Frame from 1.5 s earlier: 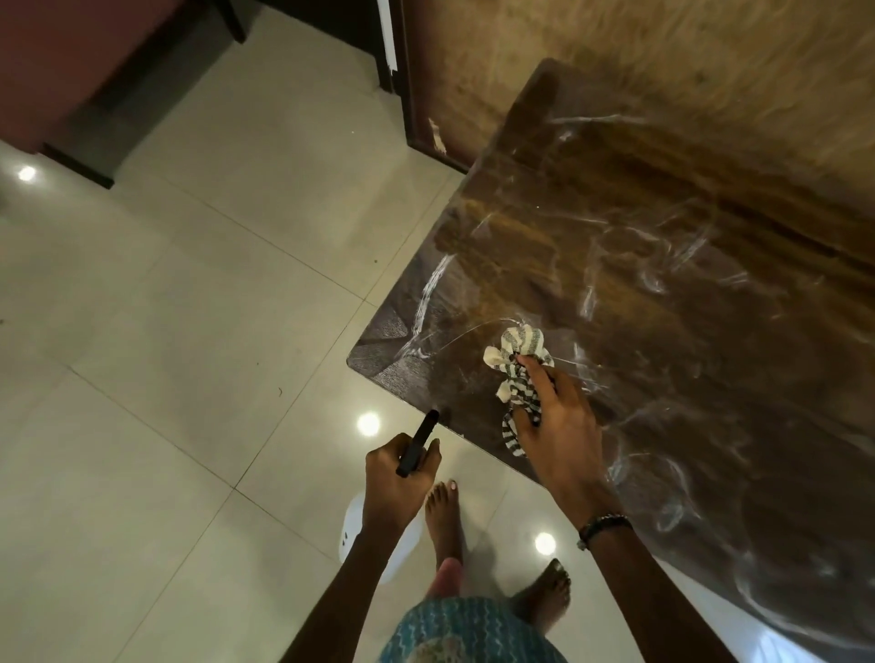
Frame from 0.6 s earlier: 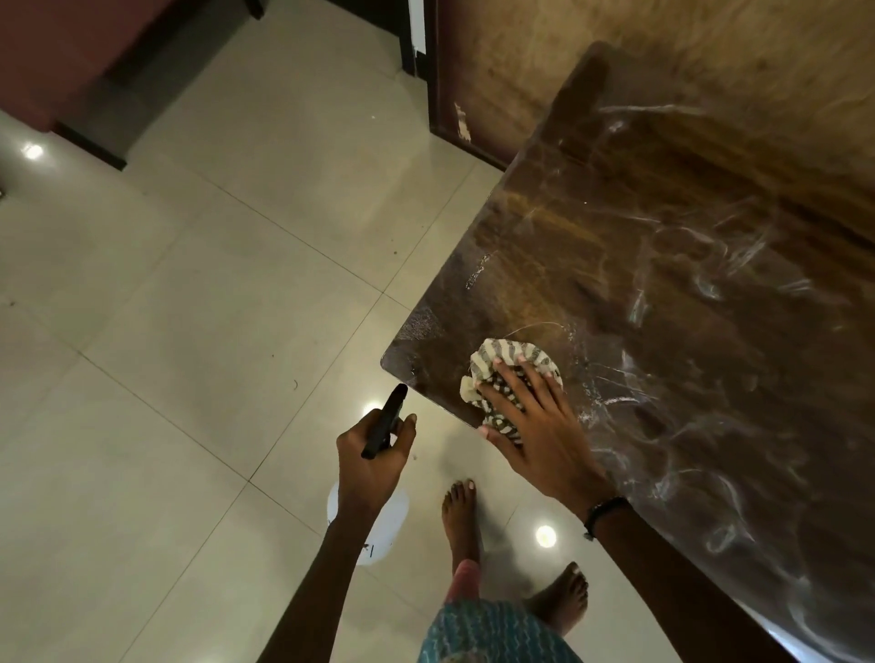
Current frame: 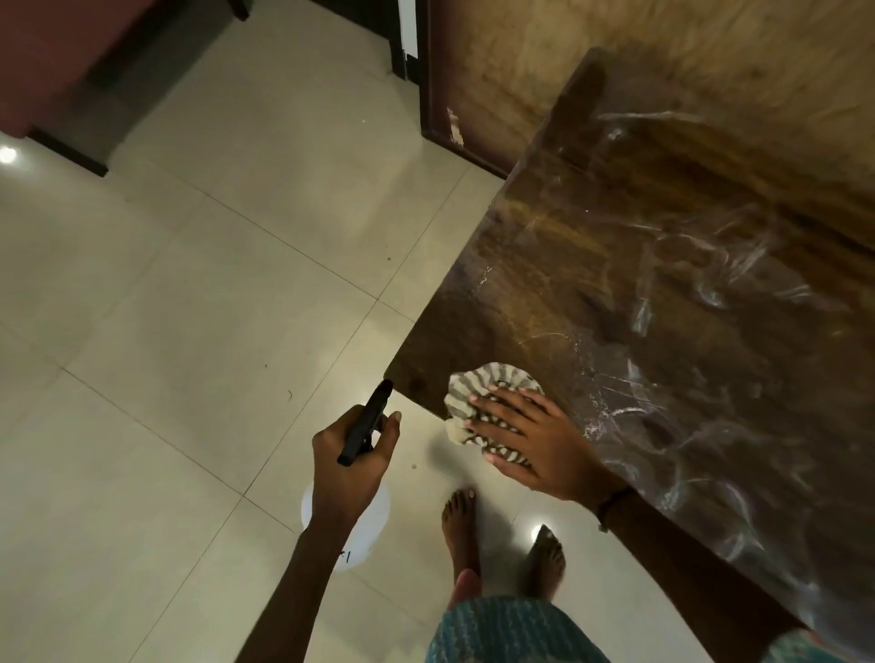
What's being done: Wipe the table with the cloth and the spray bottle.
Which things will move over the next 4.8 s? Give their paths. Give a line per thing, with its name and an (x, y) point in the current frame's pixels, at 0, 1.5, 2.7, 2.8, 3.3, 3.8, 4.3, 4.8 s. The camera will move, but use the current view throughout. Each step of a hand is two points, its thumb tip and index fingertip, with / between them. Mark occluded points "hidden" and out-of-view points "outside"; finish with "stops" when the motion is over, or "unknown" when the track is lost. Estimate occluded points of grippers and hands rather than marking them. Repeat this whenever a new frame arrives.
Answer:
white spray bottle with black trigger: (350, 478) (472, 423) (407, 359) (402, 352) (418, 320) (465, 316) (460, 309) (440, 291)
striped cloth: (492, 407) (530, 407) (475, 285) (468, 312) (507, 273) (548, 341) (543, 340) (576, 302)
left hand: (396, 416)/(388, 423) (529, 373)/(516, 390) (458, 307)/(454, 310) (456, 299)/(446, 305) (477, 271)/(466, 280) (539, 279)/(519, 285) (535, 268)/(509, 277) (510, 244)/(486, 257)
right hand: (486, 449)/(466, 412) (518, 448)/(497, 422) (459, 317)/(452, 286) (457, 353)/(445, 323) (491, 299)/(484, 270) (540, 371)/(524, 341) (538, 373)/(522, 342) (571, 331)/(555, 300)

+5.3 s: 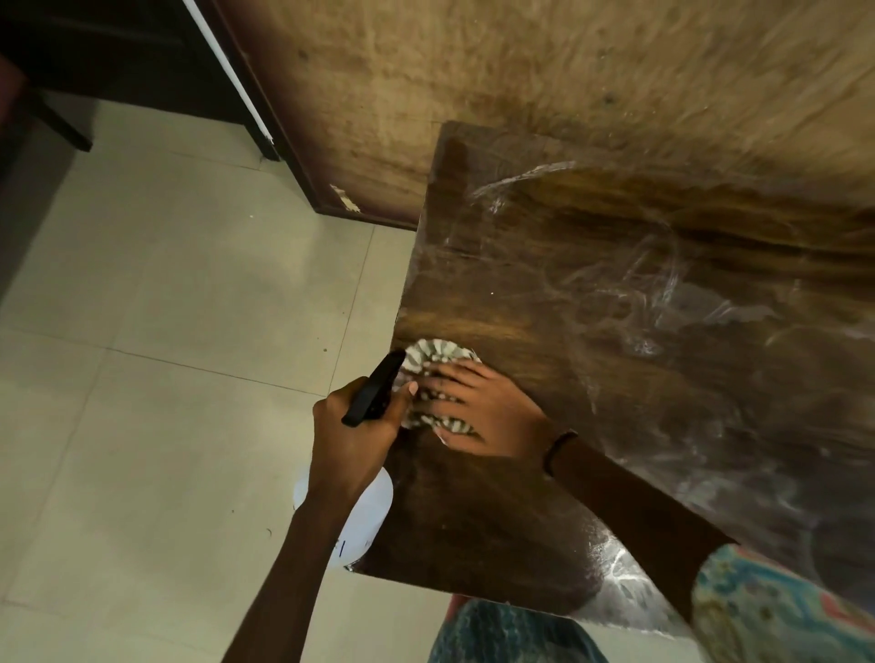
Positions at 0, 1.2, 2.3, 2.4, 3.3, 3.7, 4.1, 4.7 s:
white spray bottle with black trigger: (353, 462) (439, 380) (408, 359) (408, 352) (446, 287) (434, 279) (427, 268) (423, 268)
striped cloth: (442, 385) (520, 346) (436, 279) (467, 304) (526, 263) (524, 261) (520, 164) (508, 187)
left hand: (407, 381)/(389, 381) (499, 307)/(481, 317) (452, 287)/(438, 302) (453, 283)/(439, 295) (500, 213)/(472, 228) (482, 204)/(459, 220) (478, 197)/(460, 210) (473, 196)/(454, 216)
right hand: (437, 427)/(417, 397) (515, 376)/(493, 348) (440, 323)/(421, 294) (467, 342)/(447, 319) (527, 291)/(506, 268) (527, 287)/(506, 267) (508, 182)/(498, 156) (507, 213)/(488, 188)

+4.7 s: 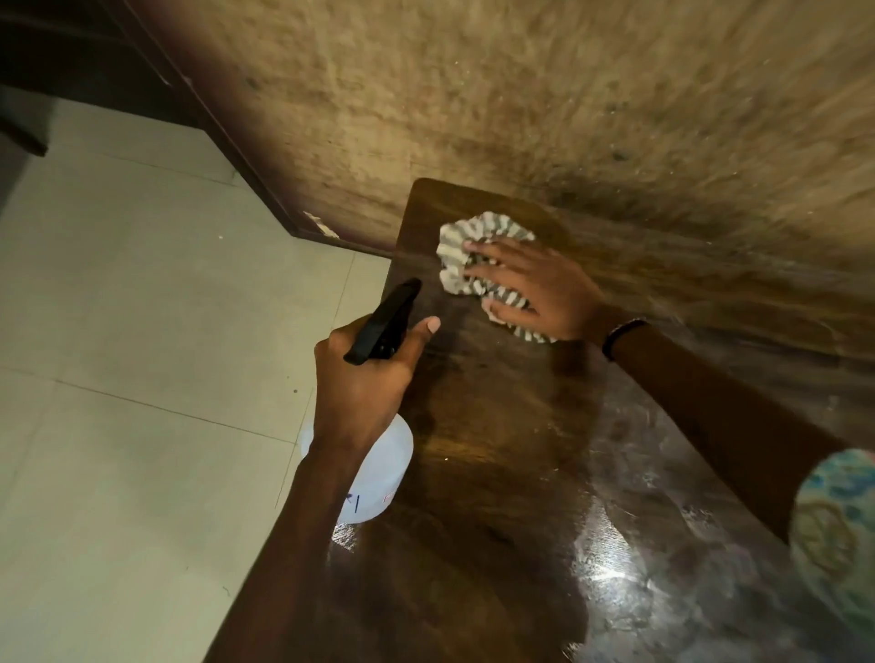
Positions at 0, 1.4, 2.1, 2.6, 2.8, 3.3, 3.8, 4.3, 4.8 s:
white spray bottle with black trigger: (364, 406) (506, 387) (504, 400) (552, 425) (582, 472) (590, 554) (591, 580) (594, 621) outside
striped cloth: (489, 267) (584, 333) (585, 293) (636, 272) (709, 285) (707, 285) (623, 407) (621, 354) (693, 406)
left hand: (431, 317)/(411, 328) (597, 324)/(566, 333) (587, 327)/(561, 344) (646, 362)/(616, 372) (684, 423)/(653, 439) (708, 513)/(646, 520) (703, 530)/(645, 520) (691, 550)/(649, 554) (700, 629)/(663, 642)
right hand: (486, 299)/(465, 264) (577, 368)/(563, 333) (578, 326)/(560, 292) (626, 300)/(610, 263) (689, 299)/(679, 263) (686, 303)/(679, 263) (630, 453)/(599, 417) (609, 384)/(589, 349) (675, 431)/(658, 392)

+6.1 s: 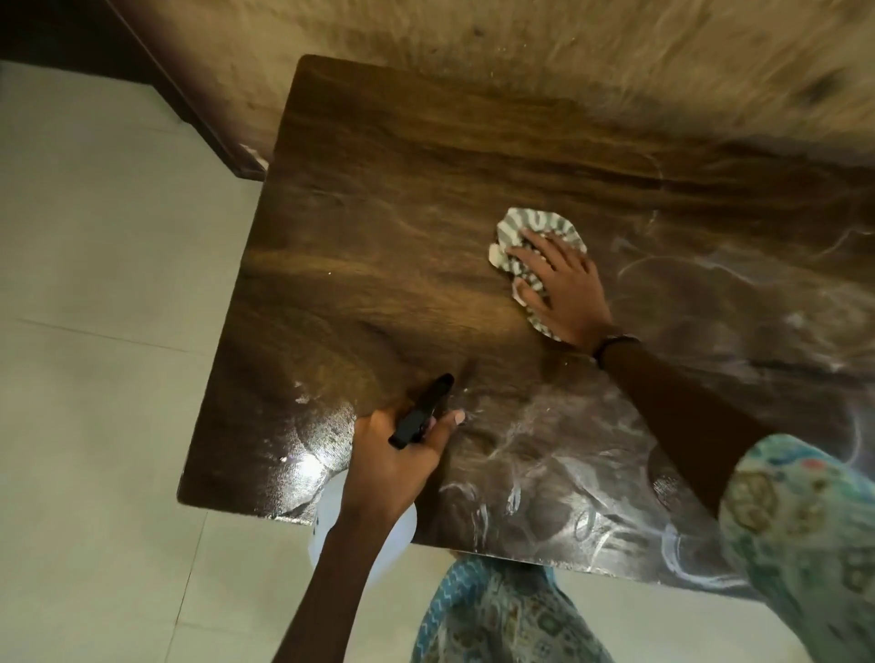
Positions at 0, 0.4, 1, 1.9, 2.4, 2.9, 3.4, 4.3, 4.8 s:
white spray bottle with black trigger: (380, 481) (391, 525) (443, 585) (433, 632) (431, 658) outside outside outside outside
striped cloth: (539, 262) (490, 338) (529, 294) (516, 407) (459, 436) (526, 420) (415, 489) (525, 494) (546, 433)
left hand: (459, 412)/(437, 432) (476, 452)/(451, 469) (514, 505)/(491, 500) (490, 534)/(473, 532) (491, 562)/(477, 559) (508, 606)/(485, 638) (460, 608)/(446, 618) (555, 626)/(543, 651) (680, 639)/(637, 623)
right hand: (520, 281)/(513, 249) (490, 370)/(466, 343) (507, 313)/(497, 280) (524, 442)/(492, 415) (468, 476)/(436, 449) (529, 450)/(499, 423) (423, 536)/(389, 509) (541, 530)/(504, 503) (556, 468)/(521, 441)

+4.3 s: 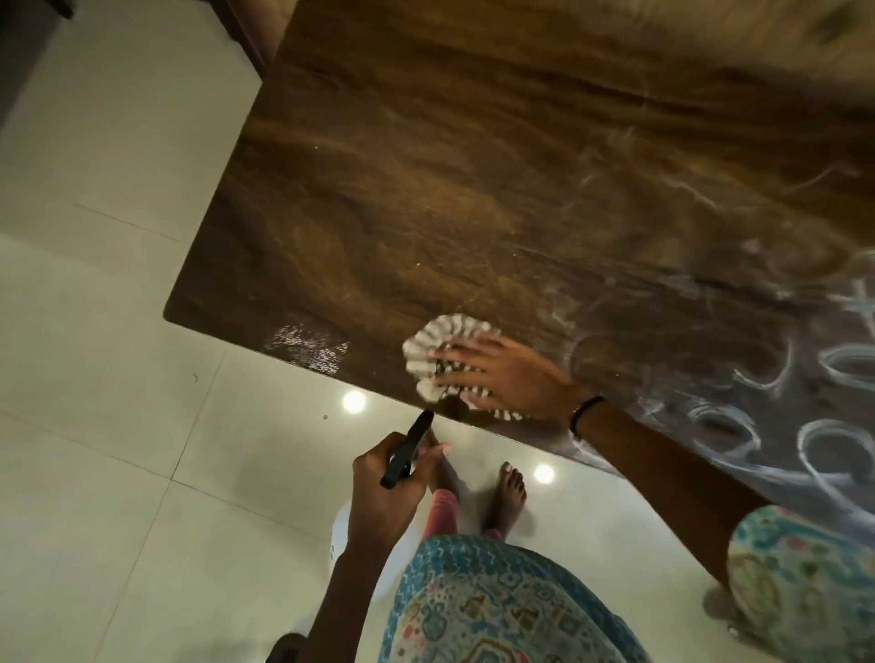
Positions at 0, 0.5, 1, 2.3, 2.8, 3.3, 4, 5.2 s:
white spray bottle with black trigger: (383, 511) (470, 524) (461, 513) (524, 468) (526, 451) (525, 392) (517, 338) (559, 270)
striped cloth: (454, 361) (481, 308) (488, 380) (662, 440) (664, 430) (563, 351) (576, 321) (640, 288)
left hand: (446, 449)/(429, 460) (556, 482)/(529, 476) (526, 462)/(504, 466) (609, 423)/(575, 431) (604, 406)/(578, 421) (595, 341)/(570, 361) (589, 292)/(564, 306) (650, 238)/(614, 248)
right hand: (462, 392)/(435, 366) (484, 340)/(458, 314) (497, 422)/(470, 391) (666, 470)/(638, 438) (665, 459)/(640, 428) (557, 390)/(543, 361) (566, 353)/(548, 326) (633, 315)/(617, 285)

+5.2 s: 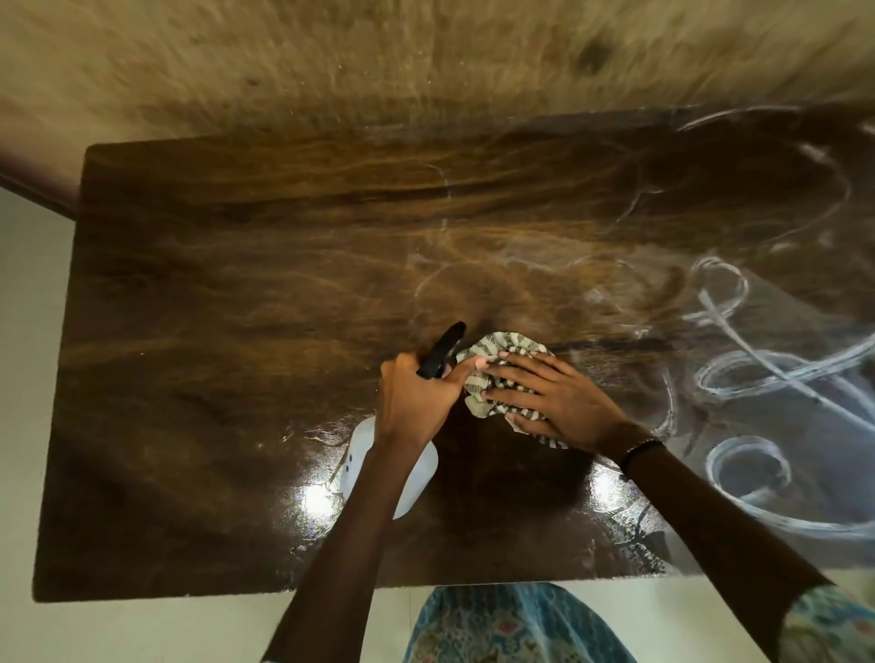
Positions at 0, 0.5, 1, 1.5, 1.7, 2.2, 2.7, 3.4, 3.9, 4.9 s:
white spray bottle with black trigger: (402, 427) (377, 400) (369, 385) (378, 355) (397, 327) (398, 302) (362, 275) (328, 269) (341, 273) (554, 252)
striped cloth: (507, 380) (486, 280) (534, 293) (469, 325) (518, 281) (525, 258) (444, 160) (405, 141) (469, 198) (609, 228)
left hand: (479, 358)/(449, 381) (441, 320)/(413, 343) (435, 309)/(415, 339) (442, 285)/(412, 300) (468, 258)/(434, 279) (461, 229)/(422, 240) (417, 190)/(386, 220) (377, 188)/(361, 215) (394, 194)/(379, 222) (626, 186)/(585, 201)
right hand: (509, 411)/(486, 383) (462, 301)/(460, 270) (518, 311)/(513, 284) (467, 355)/(450, 332) (505, 300)/(496, 274) (509, 276)/(504, 248) (426, 180)/(422, 151) (381, 154)/(380, 126) (462, 223)/(448, 197) (602, 251)/(586, 233)

